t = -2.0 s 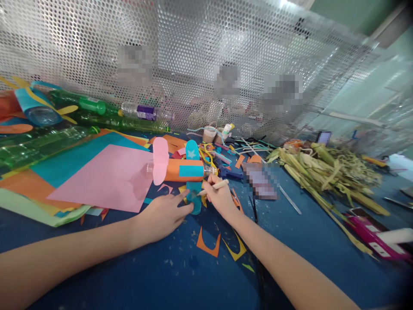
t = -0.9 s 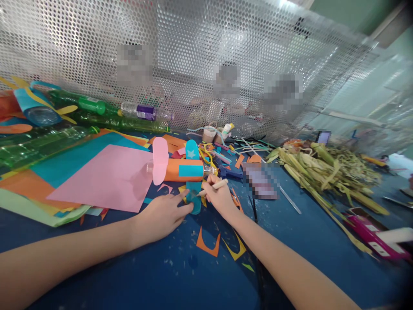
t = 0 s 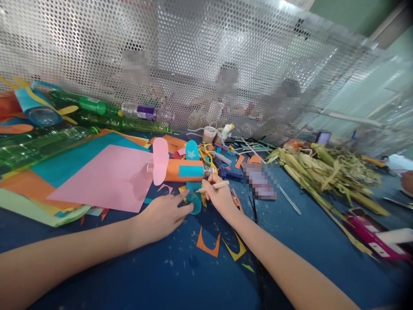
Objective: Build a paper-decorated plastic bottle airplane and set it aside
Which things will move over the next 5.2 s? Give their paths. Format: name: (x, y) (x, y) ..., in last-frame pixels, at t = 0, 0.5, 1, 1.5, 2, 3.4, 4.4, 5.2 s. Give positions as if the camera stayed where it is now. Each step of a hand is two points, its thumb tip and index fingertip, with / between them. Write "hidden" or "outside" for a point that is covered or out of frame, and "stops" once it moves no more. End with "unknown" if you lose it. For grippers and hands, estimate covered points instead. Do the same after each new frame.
white marker pen: (215, 187) (215, 187) (215, 187) (216, 186) (214, 187) (230, 179) (215, 186) (210, 191)
left hand: (182, 213)/(191, 207) (181, 213)/(191, 207) (182, 213)/(191, 207) (182, 213)/(191, 207) (181, 213)/(191, 207) (182, 212)/(192, 202) (179, 198)/(186, 187) (184, 202)/(187, 200)
right hand: (202, 181)/(209, 188) (204, 182)/(211, 188) (204, 181)/(211, 189) (205, 182)/(211, 188) (203, 182)/(210, 189) (216, 171)/(218, 171) (205, 184)/(208, 188) (198, 190)/(198, 193)

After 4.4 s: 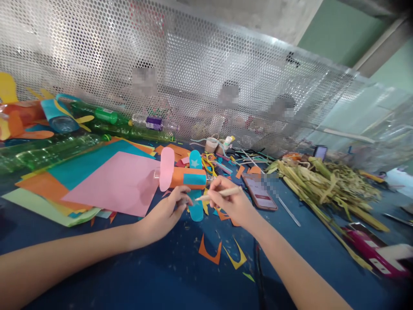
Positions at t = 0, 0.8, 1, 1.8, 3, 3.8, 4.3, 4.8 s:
white marker pen: (218, 194) (213, 198) (211, 197) (234, 204) (228, 234) stops
dark blue hot glue gun: (236, 181) (236, 181) (236, 181) (236, 181) (246, 166) (216, 186) (211, 187) (218, 184)
left hand: (184, 203)/(191, 193) (188, 208)/(191, 206) (187, 206)/(189, 206) (192, 205)/(196, 194) (180, 185)/(189, 164) unknown
right hand: (209, 191)/(212, 195) (202, 196)/(202, 200) (201, 194)/(204, 198) (234, 212)/(227, 207) (236, 172)/(234, 167) (206, 190)/(205, 189) (203, 192)/(203, 188) (210, 188)/(209, 191)

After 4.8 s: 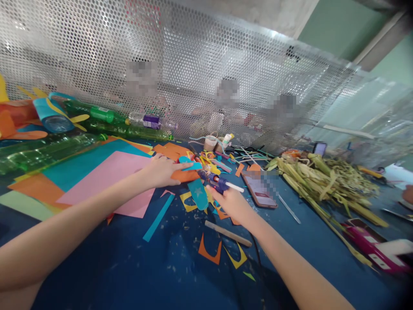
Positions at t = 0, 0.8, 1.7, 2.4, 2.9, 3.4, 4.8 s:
dark blue hot glue gun: (217, 183) (218, 183) (218, 183) (234, 186) hidden hidden hidden
right hand: (209, 187)/(208, 190) (210, 186)/(209, 188) (210, 187)/(210, 193) (231, 196)/(235, 190) (206, 187)/(203, 185) (203, 185)/(202, 182) (204, 178)/(204, 182)

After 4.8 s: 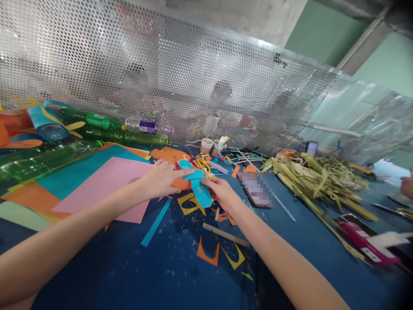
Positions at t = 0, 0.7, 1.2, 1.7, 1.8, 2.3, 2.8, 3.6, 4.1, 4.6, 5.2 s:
white marker pen: (225, 234) (225, 234) (225, 234) (225, 234) (225, 234) (225, 234) (225, 234) (225, 234) (225, 234) (226, 207) (214, 179)
left hand: (182, 189)/(192, 171) (181, 188)/(193, 173) (181, 188)/(194, 173) (180, 188)/(192, 172) (179, 188)/(192, 172) (178, 187)/(190, 170) (173, 185)/(186, 168) (165, 146)/(164, 147) (164, 151)/(158, 152) (182, 225)/(185, 224) (178, 220)/(183, 218)
right hand: (200, 181)/(201, 184) (199, 181)/(201, 189) (195, 182)/(204, 189) (202, 181)/(202, 187) (201, 182)/(202, 187) (207, 175)/(207, 183) (210, 182)/(211, 190) (218, 175)/(223, 188) (223, 223)/(223, 220) (226, 210)/(225, 212) (220, 176)/(217, 181)

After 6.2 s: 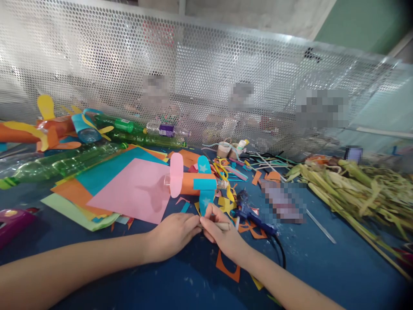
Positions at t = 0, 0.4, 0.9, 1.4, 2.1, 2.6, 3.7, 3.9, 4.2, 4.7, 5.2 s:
white marker pen: (218, 226) (219, 225) (227, 217) (221, 215) (221, 186) (216, 186) (218, 188) (219, 186) (219, 186) (225, 182) (226, 183)
left hand: (200, 227)/(198, 233) (201, 227)/(205, 233) (188, 208)/(194, 203) (169, 179)/(173, 173) (164, 185)/(172, 176) (167, 181)/(174, 179) stops
right hand: (202, 216)/(208, 223) (203, 214)/(210, 222) (221, 205)/(221, 213) (213, 209)/(214, 210) (215, 178)/(221, 185) (210, 180)/(216, 185) (211, 182)/(218, 188) (213, 180)/(220, 186) (213, 179)/(220, 185) (219, 176)/(225, 183) (220, 177)/(226, 183)

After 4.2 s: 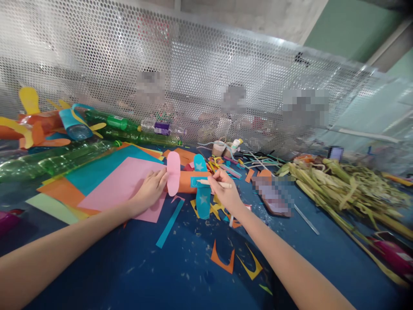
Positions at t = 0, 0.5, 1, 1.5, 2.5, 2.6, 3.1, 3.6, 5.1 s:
white marker pen: (215, 183) (221, 180) (222, 181) (217, 182) (221, 181) (222, 181) (226, 177) stops
right hand: (209, 177)/(215, 183) (215, 174)/(220, 181) (215, 175)/(222, 181) (211, 176)/(218, 182) (217, 175)/(223, 182) (217, 174)/(223, 181) (222, 170)/(227, 180) stops

